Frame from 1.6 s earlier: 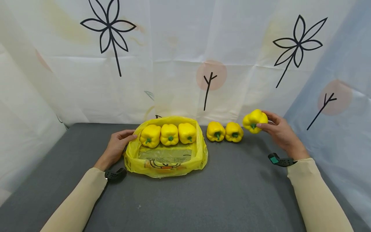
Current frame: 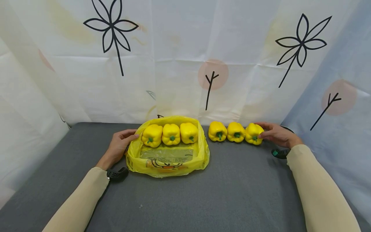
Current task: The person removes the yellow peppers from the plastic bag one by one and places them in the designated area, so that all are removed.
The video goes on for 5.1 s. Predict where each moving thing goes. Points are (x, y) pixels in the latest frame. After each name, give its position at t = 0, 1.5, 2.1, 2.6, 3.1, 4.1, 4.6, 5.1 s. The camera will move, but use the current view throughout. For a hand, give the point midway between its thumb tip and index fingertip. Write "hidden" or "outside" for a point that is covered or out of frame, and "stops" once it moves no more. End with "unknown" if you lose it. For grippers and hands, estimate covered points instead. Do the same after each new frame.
right hand: (256, 130) (263, 121) (257, 117) (239, 115) (224, 114) (201, 116) (197, 119) (193, 122)

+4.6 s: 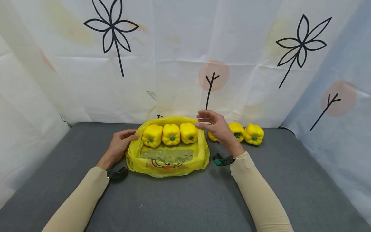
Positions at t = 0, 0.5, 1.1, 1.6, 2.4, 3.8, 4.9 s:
right hand: (197, 119) (194, 122) (192, 126) (189, 128) (187, 130) (186, 133) (188, 129)

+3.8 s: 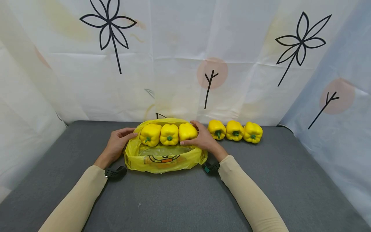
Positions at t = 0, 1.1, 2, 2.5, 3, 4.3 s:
yellow bell pepper: (188, 132) (189, 129) (192, 122) (193, 120) (197, 119) (220, 133)
right hand: (185, 132) (187, 128) (189, 119) (190, 117) (194, 117) (216, 132)

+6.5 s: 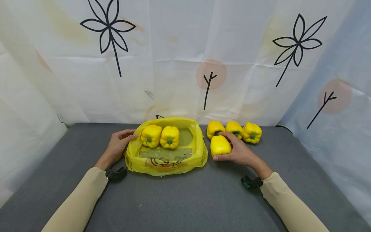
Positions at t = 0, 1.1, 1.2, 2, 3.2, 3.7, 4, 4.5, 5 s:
right hand: (216, 145) (216, 147) (216, 146) (216, 146) (218, 144) (220, 142) (221, 139) (223, 136) (217, 128)

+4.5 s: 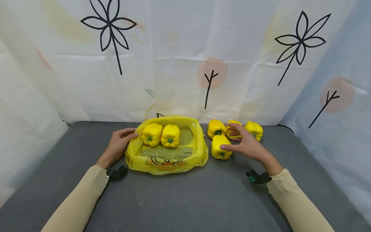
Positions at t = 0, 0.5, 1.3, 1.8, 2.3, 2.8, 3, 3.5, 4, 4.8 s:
right hand: (224, 135) (218, 127) (200, 120) (188, 116) (182, 113) (178, 109) (177, 109) (176, 114) (173, 119) (170, 126)

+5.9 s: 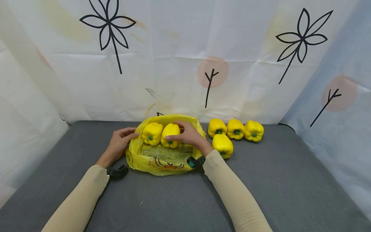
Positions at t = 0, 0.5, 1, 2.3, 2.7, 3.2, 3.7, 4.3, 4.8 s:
yellow bell pepper: (170, 135) (171, 135) (171, 130) (172, 116) (176, 113) (186, 116) (196, 121) (211, 126) (226, 126)
right hand: (168, 130) (168, 131) (169, 126) (171, 112) (175, 110) (184, 112) (195, 118) (210, 122) (225, 123)

